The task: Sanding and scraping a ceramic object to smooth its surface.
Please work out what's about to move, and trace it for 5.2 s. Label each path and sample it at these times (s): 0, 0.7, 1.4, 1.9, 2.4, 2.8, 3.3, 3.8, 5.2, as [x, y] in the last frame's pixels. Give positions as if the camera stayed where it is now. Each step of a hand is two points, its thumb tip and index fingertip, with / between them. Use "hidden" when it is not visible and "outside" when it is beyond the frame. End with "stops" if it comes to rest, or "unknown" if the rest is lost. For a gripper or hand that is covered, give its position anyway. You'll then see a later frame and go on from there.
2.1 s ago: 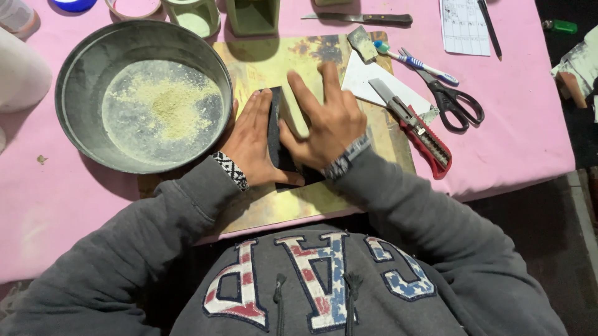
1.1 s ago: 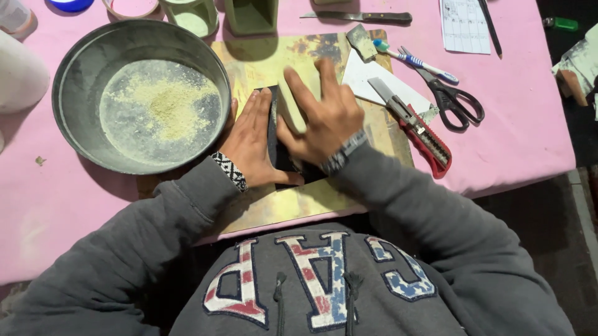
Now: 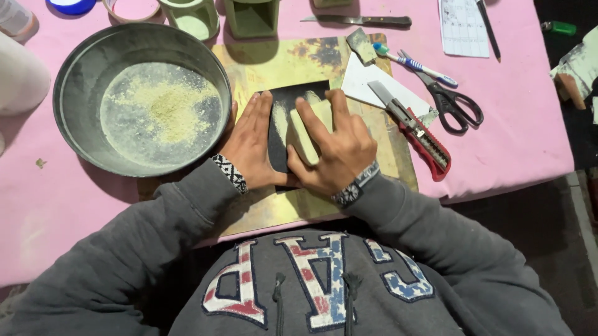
pale green square ceramic burner: [312, 132] [305, 116] [304, 103] [306, 127] [310, 136] [298, 98] [296, 93] [298, 103] [315, 114]
right hand: [293, 148]/[298, 100] [290, 132]/[294, 83] [283, 120]/[291, 71] [288, 140]/[295, 92] [293, 150]/[298, 101] [280, 118]/[288, 68] [277, 111]/[284, 61] [280, 117]/[287, 68] [304, 115]/[317, 61]

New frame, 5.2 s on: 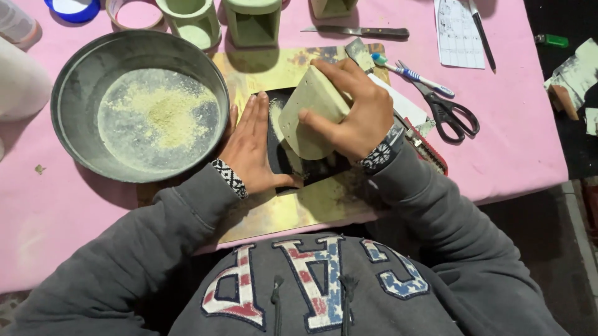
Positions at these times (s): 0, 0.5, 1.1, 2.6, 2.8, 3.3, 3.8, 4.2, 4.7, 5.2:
pale green square ceramic burner: [315, 112] [335, 109] [346, 117] [329, 122] [331, 109] [326, 97] [321, 99] [315, 96] stops
left hand: [297, 186]/[260, 95] [300, 182]/[264, 93] [295, 168]/[274, 97] [281, 156]/[275, 88] [281, 157]/[276, 88] [278, 155]/[274, 93] [275, 158]/[272, 92] [275, 159]/[278, 91] stops
right hand: [305, 112]/[318, 62] [346, 94]/[335, 73] [374, 73]/[345, 77] [360, 102]/[294, 110] [353, 100]/[292, 96] [366, 92]/[298, 90] [361, 92]/[294, 92] [359, 92]/[294, 85] [361, 95]/[296, 87] [358, 95]/[289, 92]

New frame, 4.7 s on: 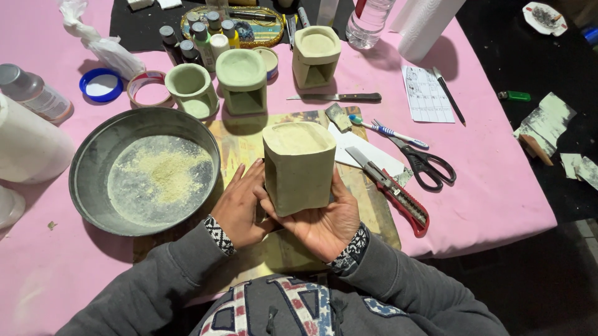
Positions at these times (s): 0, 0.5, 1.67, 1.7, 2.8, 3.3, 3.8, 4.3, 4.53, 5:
pale green square ceramic burner: [299, 168] [297, 168] [351, 152] [355, 150] [296, 199] [298, 201] [301, 197] [300, 201] [307, 206] [306, 206]
left hand: [273, 220]/[271, 162] [272, 219]/[271, 162] [290, 235]/[270, 168] [290, 235]/[269, 169] [288, 250]/[269, 168] [290, 253]/[267, 169] stops
right hand: [334, 164]/[283, 160] [332, 164]/[278, 164] [381, 147]/[334, 137] [389, 144]/[341, 133] [299, 224]/[277, 182] [292, 221]/[282, 183] [288, 221]/[289, 184] [287, 229]/[287, 194] [294, 233]/[293, 199] [295, 234]/[294, 199]

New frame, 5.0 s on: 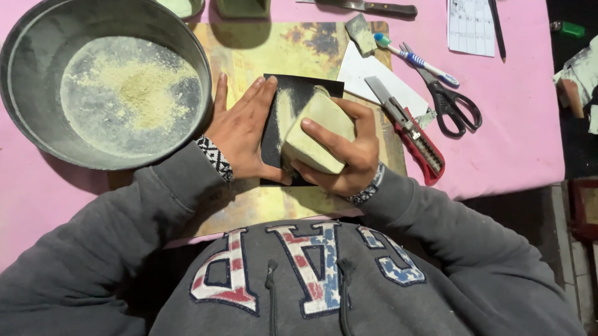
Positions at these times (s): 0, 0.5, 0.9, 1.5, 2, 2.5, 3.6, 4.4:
pale green square ceramic burner: [318, 133] [312, 127] [318, 129] [310, 117] [316, 121] [325, 128] [315, 110] [323, 125]
right hand: [298, 165]/[305, 123] [291, 159]/[296, 116] [297, 163]/[304, 120] [289, 150]/[296, 106] [298, 154]/[306, 109] [301, 158]/[313, 114] [294, 142]/[304, 97] [301, 157]/[311, 114]

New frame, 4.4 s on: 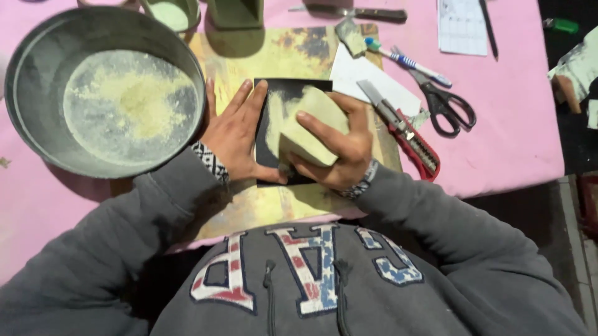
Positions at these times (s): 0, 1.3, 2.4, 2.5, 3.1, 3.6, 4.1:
pale green square ceramic burner: [313, 127] [318, 124] [302, 102] [315, 104] [334, 98] [352, 98] [313, 116]
left hand: [283, 181]/[258, 83] [284, 180]/[258, 80] [282, 176]/[255, 78] [281, 177]/[252, 79] [280, 151]/[263, 73] [288, 149]/[268, 68] [323, 165]/[277, 61]
right hand: [293, 159]/[299, 117] [296, 156]/[304, 115] [287, 130]/[294, 81] [300, 126]/[314, 73] [361, 67]/[339, 59] [395, 60]/[358, 55] [361, 79]/[306, 77]

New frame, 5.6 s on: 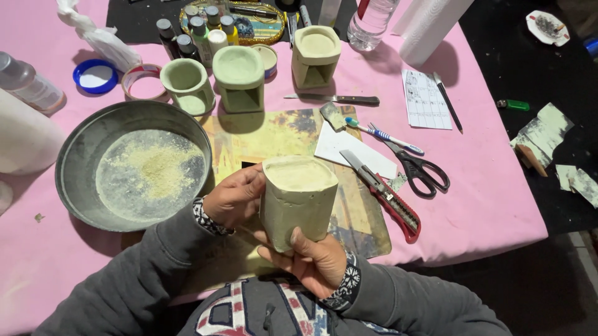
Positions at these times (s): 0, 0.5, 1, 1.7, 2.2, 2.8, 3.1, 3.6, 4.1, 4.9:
pale green square ceramic burner: [298, 202] [299, 198] [299, 198] [220, 150] [168, 126] [171, 123] [184, 136] [181, 130] [178, 146] [167, 229]
black sandpaper sheet: [252, 168] [252, 168] [252, 168] [252, 168] [252, 168] [252, 168] [252, 168] [252, 168] [252, 168] [269, 175]
left hand: [261, 179]/[290, 171] [258, 176]/[292, 158] [259, 192]/[285, 145] [201, 187]/[184, 108] [155, 156]/[112, 95] [143, 158]/[126, 124] [128, 145]/[78, 100] [133, 161]/[140, 145] [145, 148]/[174, 132] [197, 260]/[142, 187]
right hand: [297, 228]/[275, 214] [292, 237]/[281, 211] [292, 240]/[282, 209] [230, 201]/[254, 141] [185, 170]/[193, 92] [186, 164]/[202, 92] [188, 164]/[205, 116] [189, 128]/[193, 134] [190, 155]/[197, 135] [300, 158]/[287, 147]

